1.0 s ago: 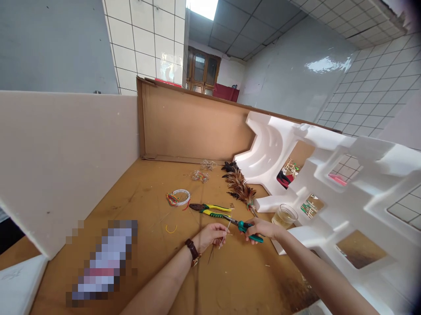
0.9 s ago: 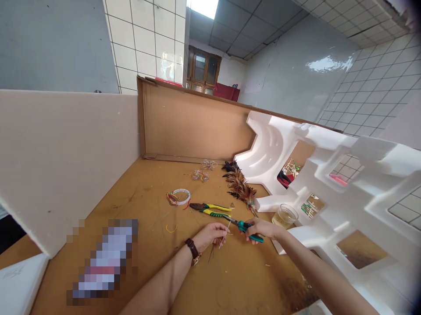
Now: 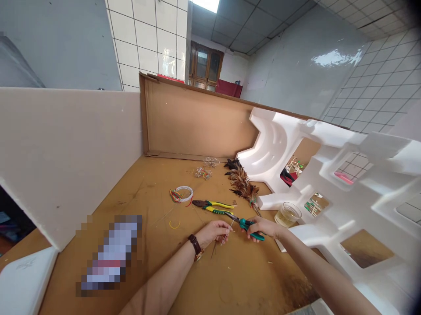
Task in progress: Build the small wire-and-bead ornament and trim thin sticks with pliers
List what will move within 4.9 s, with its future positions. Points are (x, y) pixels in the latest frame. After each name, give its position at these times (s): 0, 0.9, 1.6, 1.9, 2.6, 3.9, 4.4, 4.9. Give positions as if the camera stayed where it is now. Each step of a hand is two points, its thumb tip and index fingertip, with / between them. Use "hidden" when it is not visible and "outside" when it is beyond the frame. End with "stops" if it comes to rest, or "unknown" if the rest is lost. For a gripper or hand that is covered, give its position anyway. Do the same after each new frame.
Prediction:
teal-handled needle-nose pliers: (247, 226) (246, 227) (246, 228) (249, 234) (252, 222) (252, 227) (253, 229) (248, 226)
small wire-and-bead ornament: (226, 234) (226, 234) (226, 240) (219, 209) (205, 169) hidden hidden hidden
left hand: (231, 232)/(231, 231) (230, 232)/(231, 232) (232, 241)/(230, 240) (224, 212)/(223, 212) (213, 174)/(213, 175) (211, 308)/(206, 304) (212, 226)/(206, 228) (207, 212)/(205, 213)
right hand: (249, 233)/(244, 232) (249, 235)/(243, 232) (247, 234)/(244, 234) (255, 248)/(249, 253) (261, 245)/(258, 242) (252, 240)/(248, 234) (254, 241)/(252, 230) (247, 237)/(248, 224)

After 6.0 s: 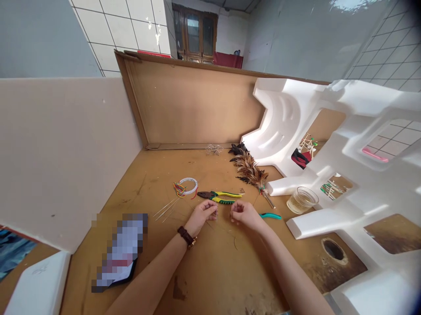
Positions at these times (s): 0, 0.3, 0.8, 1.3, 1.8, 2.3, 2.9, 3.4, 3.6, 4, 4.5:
short stick-and-wire piece: (216, 212) (219, 210) (224, 213) (227, 215) (225, 213) (223, 215) (226, 216) (224, 216) stops
left hand: (218, 207)/(216, 208) (220, 208)/(219, 209) (225, 213)/(224, 214) (225, 215)/(225, 217) (225, 214)/(224, 218) (225, 213)/(223, 215) (226, 216)/(225, 219) (226, 216)/(224, 218) (226, 215)/(223, 217) (226, 213)/(223, 215) (224, 213)/(222, 213)
right hand: (231, 215)/(231, 214) (226, 214)/(227, 211) (225, 218)/(223, 219) (228, 218)/(227, 221) (227, 218)/(226, 221) (224, 219)/(222, 223) (226, 220)/(224, 221) (226, 221)/(225, 224) (224, 222)/(225, 225) (225, 222)/(225, 226) (263, 242)/(259, 215)

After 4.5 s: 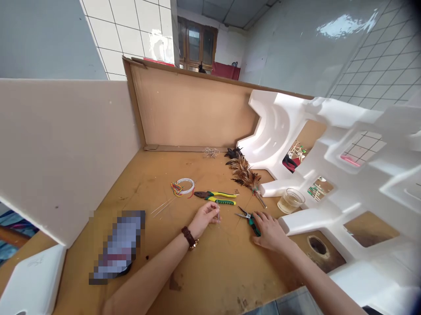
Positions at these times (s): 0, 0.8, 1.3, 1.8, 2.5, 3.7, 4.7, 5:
teal-handled needle-nose pliers: (252, 220) (250, 219) (242, 221) (241, 221) (241, 222) (241, 224) (239, 223) (238, 220)
short stick-and-wire piece: (218, 213) (222, 220) (225, 223) stops
left hand: (220, 210)/(218, 210) (225, 220)/(224, 218) (228, 225)/(228, 222) (228, 227)/(227, 224) (228, 228)/(227, 226) (228, 232)/(228, 229) (229, 230)/(226, 229) (229, 228)/(225, 227)
right hand: (254, 238)/(252, 213) (254, 230)/(247, 221) (248, 232)/(239, 226) (247, 231)/(238, 226) (245, 231)/(244, 232) (243, 230)/(243, 230) (241, 228)/(242, 225) (239, 226)/(240, 227)

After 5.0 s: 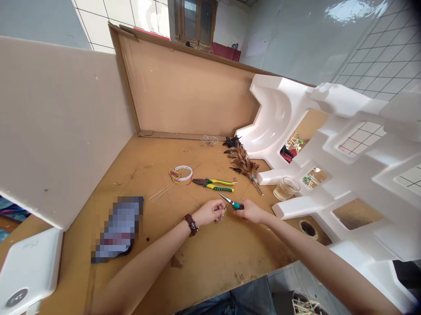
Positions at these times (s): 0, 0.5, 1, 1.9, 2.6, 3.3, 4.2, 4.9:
teal-handled needle-nose pliers: (237, 206) (237, 207) (237, 208) (240, 208) (246, 210) (246, 209) (247, 211) (252, 209)
left hand: (228, 212)/(224, 211) (230, 212)/(225, 211) (230, 211)/(225, 211) (230, 213)/(229, 211) (229, 210)/(227, 210) (228, 211)/(229, 209) (230, 203)/(229, 204) (233, 210)/(231, 212)
right hand: (237, 211)/(238, 212) (236, 211)/(237, 213) (233, 214)/(233, 216) (242, 214)/(236, 213) (236, 208)/(233, 204) (227, 210)/(227, 211) (243, 215)/(241, 206) (256, 218)/(252, 213)

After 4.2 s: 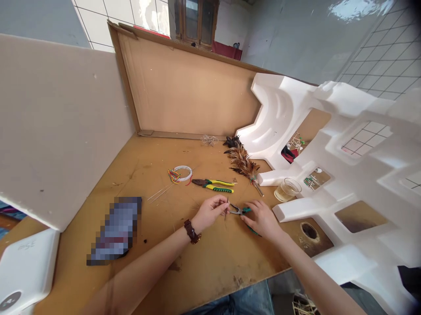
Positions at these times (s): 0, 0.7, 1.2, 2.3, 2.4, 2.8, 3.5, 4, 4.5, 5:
teal-handled needle-nose pliers: (246, 213) (252, 211) (252, 218) (255, 210) (255, 210) (251, 215) (253, 202) (249, 195) stops
short stick-and-wire piece: (226, 208) (228, 213) (229, 213) (228, 209) (229, 209) (227, 209) (217, 200) (211, 196) (227, 218) hidden
left hand: (229, 205)/(228, 206) (231, 213)/(229, 214) (232, 212)/(231, 213) (230, 208)/(229, 210) (230, 208)/(229, 210) (229, 207)/(228, 209) (219, 197)/(216, 198) (214, 193)/(211, 194) (223, 217)/(222, 218) (226, 212)/(225, 214)
right hand: (242, 217)/(241, 207) (256, 220)/(252, 215) (259, 232)/(247, 227) (256, 222)/(249, 213) (257, 223)/(249, 216) (255, 226)/(250, 223) (249, 208)/(246, 204) (247, 202)/(248, 195) stops

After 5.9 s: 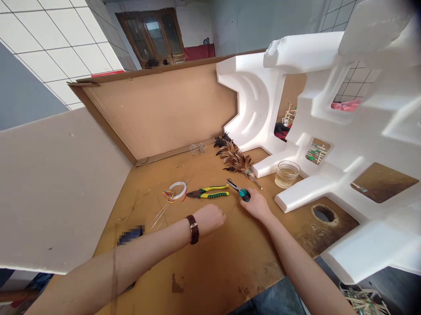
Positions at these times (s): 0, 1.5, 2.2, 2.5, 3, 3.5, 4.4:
short stick-and-wire piece: hidden (217, 200) (219, 203) (222, 200) (221, 199) (219, 198) (213, 214)
left hand: (218, 218)/(218, 221) (217, 202)/(216, 200) (208, 208)/(210, 207) (194, 215)/(193, 220) (195, 224)/(192, 223) (186, 231)/(186, 233) (183, 213)/(185, 211)
right hand: (242, 199)/(242, 193) (216, 206)/(215, 208) (218, 206)/(219, 208) (221, 203)/(222, 204) (222, 201)/(221, 202) (223, 202)/(222, 203) (213, 211)/(213, 214)

